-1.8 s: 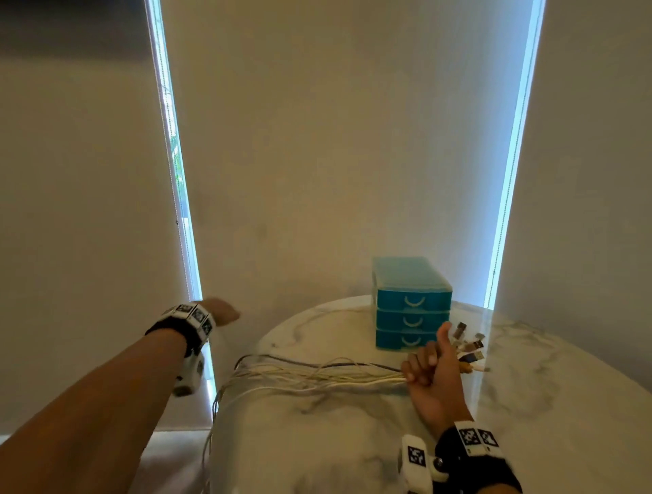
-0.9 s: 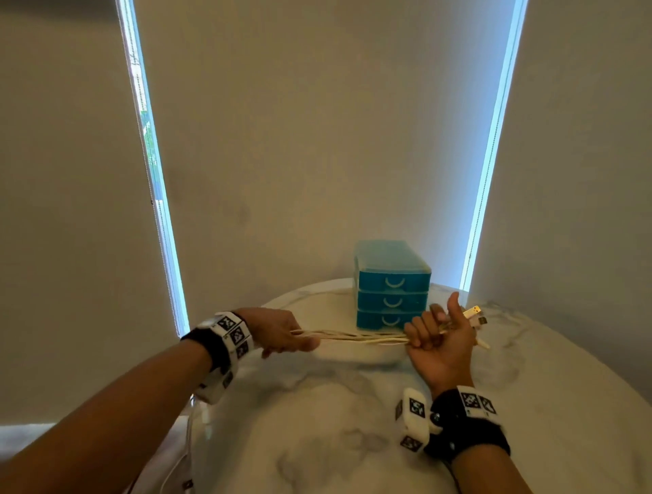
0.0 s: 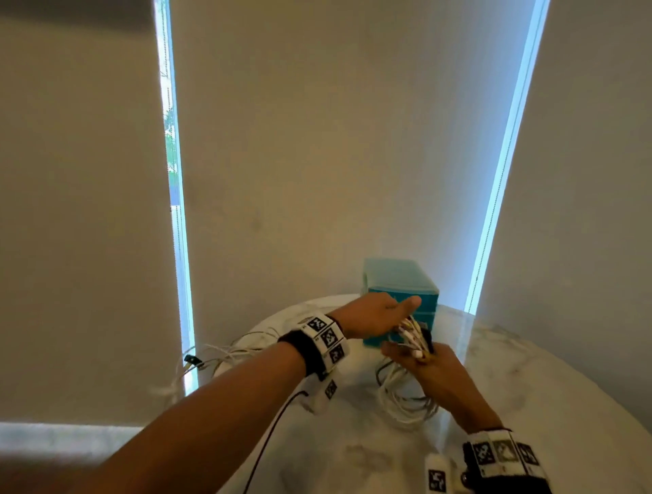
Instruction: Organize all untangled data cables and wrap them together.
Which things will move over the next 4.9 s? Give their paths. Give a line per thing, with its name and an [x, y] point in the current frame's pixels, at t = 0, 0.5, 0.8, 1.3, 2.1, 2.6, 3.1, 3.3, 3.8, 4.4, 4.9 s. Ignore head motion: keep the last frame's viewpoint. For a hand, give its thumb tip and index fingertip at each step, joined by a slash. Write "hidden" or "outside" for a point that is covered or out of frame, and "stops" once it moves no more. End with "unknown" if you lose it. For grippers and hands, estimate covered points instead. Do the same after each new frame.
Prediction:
bundle of white and black data cables: [410, 341] [441, 315] [436, 343] [438, 340] [440, 354] [455, 333] [464, 335] [459, 342] [427, 334] [388, 334] [381, 334]
left hand: [421, 300]/[387, 330] [328, 330]/[311, 332] [310, 331]/[291, 344] [291, 320]/[275, 313] [245, 362]/[241, 308] [464, 364]/[432, 279] [421, 362]/[409, 360] [361, 347]/[358, 354] [306, 332]/[285, 339] [226, 351]/[216, 322] [340, 349]/[358, 283]
right hand: [389, 344]/[392, 341] [485, 315]/[484, 329] [503, 337]/[498, 358] [504, 347]/[502, 370] [509, 346]/[507, 368] [493, 333]/[486, 346] [502, 339]/[503, 345] [524, 342]/[528, 370] [492, 328]/[490, 346] [407, 334]/[414, 357] [384, 340]/[393, 363]

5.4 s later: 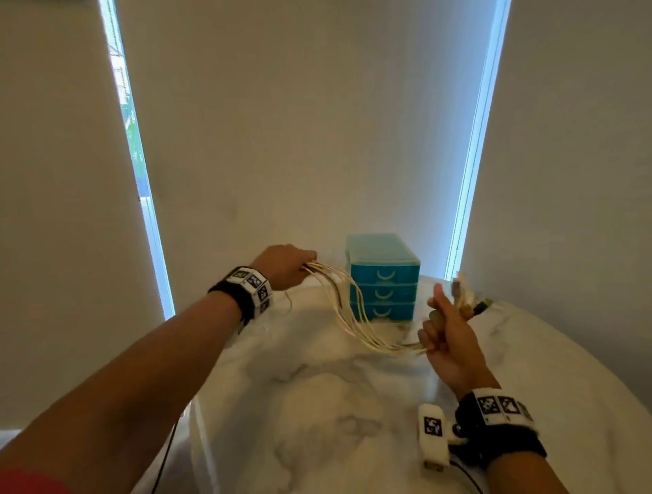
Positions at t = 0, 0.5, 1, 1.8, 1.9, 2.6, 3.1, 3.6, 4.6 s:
bundle of white and black data cables: [362, 331] [346, 363] [357, 366] [266, 320] [267, 318] [380, 355] [419, 338] [391, 335] [389, 313]
left hand: [311, 268]/[308, 268] [365, 281]/[367, 272] [453, 327]/[435, 349] [479, 321]/[462, 348] [476, 343]/[455, 354] [421, 295]/[422, 346] [404, 327]/[395, 335] [383, 308]/[367, 313] [391, 287]/[371, 306]
right hand: [434, 289]/[425, 306] [388, 307]/[374, 336] [413, 331]/[399, 323] [387, 317]/[379, 339] [392, 336]/[408, 353] [418, 308]/[412, 314] [445, 308]/[451, 333] [461, 277]/[454, 274] [398, 305]/[391, 329]

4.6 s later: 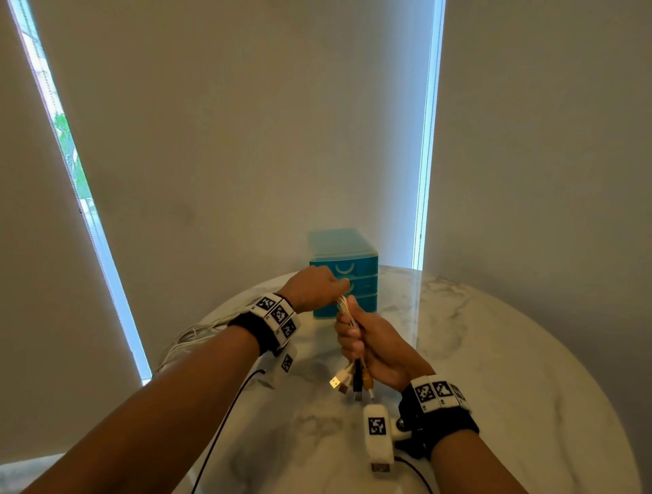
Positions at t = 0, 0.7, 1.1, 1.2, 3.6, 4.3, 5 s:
bundle of white and black data cables: [344, 308] [370, 287] [368, 304] [372, 307] [410, 304] [367, 333] [360, 343]
left hand: [347, 281]/[327, 302] [340, 282]/[332, 320] [353, 295]/[350, 321] [357, 301]/[351, 327] [423, 329]/[430, 271] [363, 361]/[370, 352] [367, 374]/[359, 369]
right hand: [351, 298]/[345, 323] [414, 287]/[394, 284] [368, 281]/[359, 315] [368, 284]/[351, 307] [385, 296]/[372, 307] [394, 287]/[373, 304] [388, 290]/[389, 316]

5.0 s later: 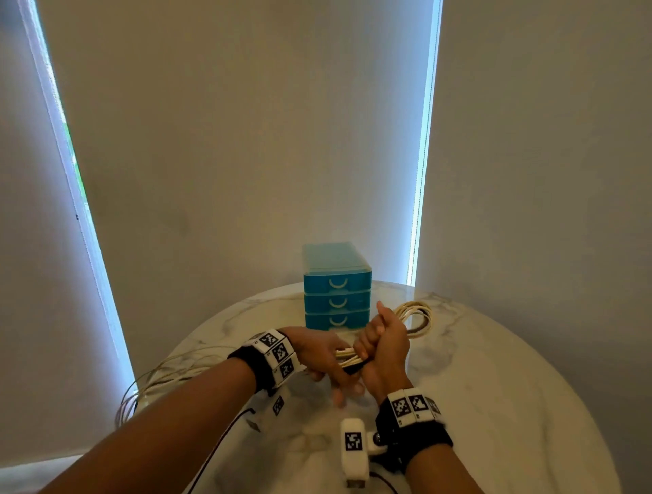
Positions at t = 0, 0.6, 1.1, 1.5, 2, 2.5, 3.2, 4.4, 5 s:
bundle of white and black data cables: [350, 358] [350, 353] [377, 339] [371, 337] [373, 350] [313, 350] [342, 348] [332, 343] [328, 336]
left hand: [356, 389]/[349, 384] [344, 341]/[332, 352] [340, 336]/[319, 355] [317, 331]/[312, 350] [331, 320]/[301, 339] [319, 290]/[299, 308] [337, 329]/[340, 303] [339, 301]/[334, 295] [314, 323]/[310, 324]
right hand: [379, 305]/[379, 330] [381, 305]/[371, 320] [430, 292]/[414, 306] [424, 291]/[407, 311] [391, 281]/[391, 324] [278, 329]/[294, 365] [332, 360]/[333, 357] [311, 353]/[306, 348] [314, 319]/[326, 360]

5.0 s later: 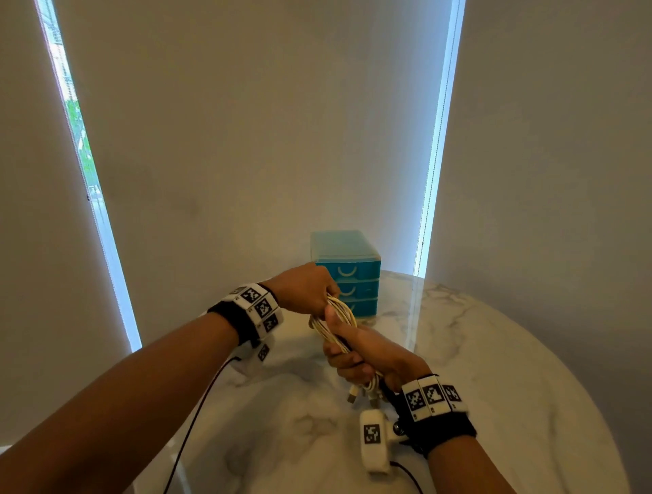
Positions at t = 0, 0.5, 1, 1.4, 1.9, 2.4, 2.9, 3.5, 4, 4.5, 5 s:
bundle of white and black data cables: [338, 324] [339, 322] [333, 315] [344, 307] [347, 304] [336, 316] [357, 308] [393, 327] [399, 326] [388, 320] [389, 310]
left hand: [323, 310]/[320, 311] [333, 314]/[318, 319] [332, 309]/[331, 309] [361, 302]/[347, 314] [357, 304]/[367, 304] [342, 289]/[349, 289] [346, 309]/[353, 277] [290, 310]/[268, 323] [238, 349]/[233, 314] [382, 357]/[387, 329] [369, 280]/[348, 321]
right hand: [325, 306]/[336, 347] [350, 288]/[341, 341] [340, 285]/[321, 316] [305, 317]/[315, 318] [298, 310]/[311, 305] [291, 321]/[311, 317] [337, 304]/[331, 311] [411, 288]/[394, 314] [422, 285]/[406, 313] [401, 274]/[391, 300] [420, 274]/[398, 296]

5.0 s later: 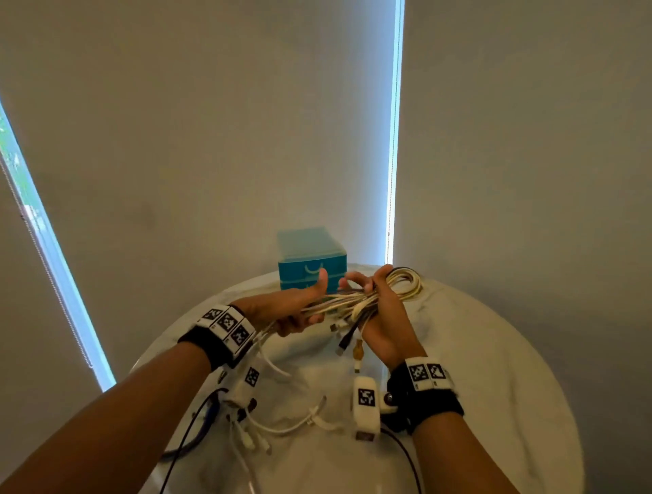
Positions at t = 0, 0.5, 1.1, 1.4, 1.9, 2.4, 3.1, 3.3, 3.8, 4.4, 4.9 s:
bundle of white and black data cables: [354, 304] [360, 323] [376, 315] [381, 312] [372, 311] [372, 303] [368, 310] [359, 312] [379, 307] [387, 327] [354, 313]
left hand: [333, 276]/[316, 318] [342, 313]/[323, 341] [335, 316]/[328, 346] [315, 313]/[332, 341] [288, 295]/[258, 349] [269, 298]/[247, 327] [248, 306]/[231, 327] [334, 282]/[327, 267] [342, 310]/[335, 351] [352, 335]/[317, 356] [346, 298]/[346, 292]
right hand: [382, 265]/[362, 288] [370, 267]/[381, 301] [401, 268]/[401, 283] [414, 260]/[416, 279] [399, 261]/[403, 278] [403, 256]/[408, 270] [395, 260]/[404, 272] [379, 260]/[387, 275] [403, 257]/[415, 274] [401, 277]/[407, 291] [337, 275]/[327, 289]

